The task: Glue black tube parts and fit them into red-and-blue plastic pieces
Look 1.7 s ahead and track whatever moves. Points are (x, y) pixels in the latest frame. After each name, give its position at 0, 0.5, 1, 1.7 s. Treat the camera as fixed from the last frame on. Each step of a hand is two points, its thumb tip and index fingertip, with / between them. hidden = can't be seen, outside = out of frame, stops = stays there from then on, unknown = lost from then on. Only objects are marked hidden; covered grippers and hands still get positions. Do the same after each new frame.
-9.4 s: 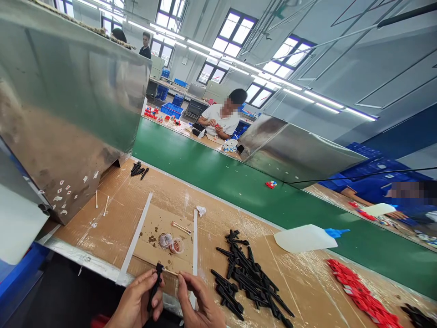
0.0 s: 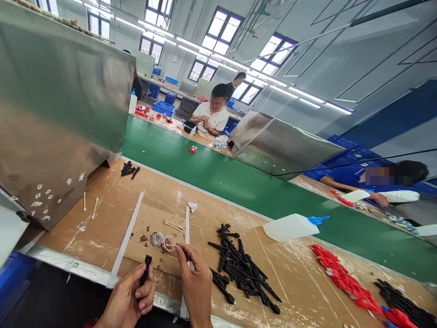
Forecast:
wooden glue swab: (173, 246) (180, 246) (163, 258) (161, 258)
right hand: (178, 250)/(177, 246) (187, 250)/(187, 248) (168, 262)/(168, 257) (166, 265)/(166, 259)

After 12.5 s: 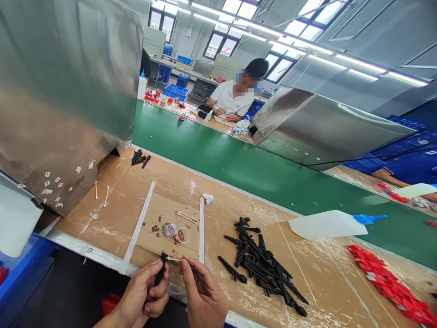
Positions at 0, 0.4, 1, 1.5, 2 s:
wooden glue swab: (175, 260) (173, 261) (174, 262) (176, 265) (192, 241)
right hand: (182, 266)/(182, 259) (179, 269)/(180, 263) (181, 270)/(180, 265) (183, 273)/(184, 267) (199, 247)/(202, 242)

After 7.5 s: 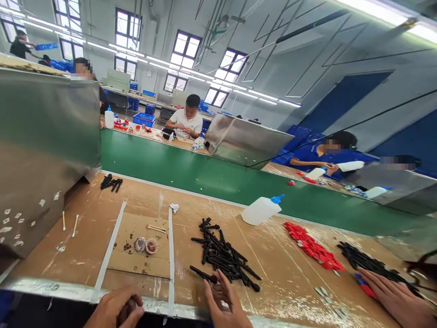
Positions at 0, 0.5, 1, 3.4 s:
black plastic tube part: (203, 274) (138, 293) (137, 290) hidden
left hand: (145, 302)/(142, 312) (136, 282)/(141, 302) (132, 276)/(137, 295) (133, 187)/(131, 188)
right hand: (206, 283)/(218, 270) (162, 267)/(165, 252) (159, 249)/(157, 245) (217, 274)/(216, 268)

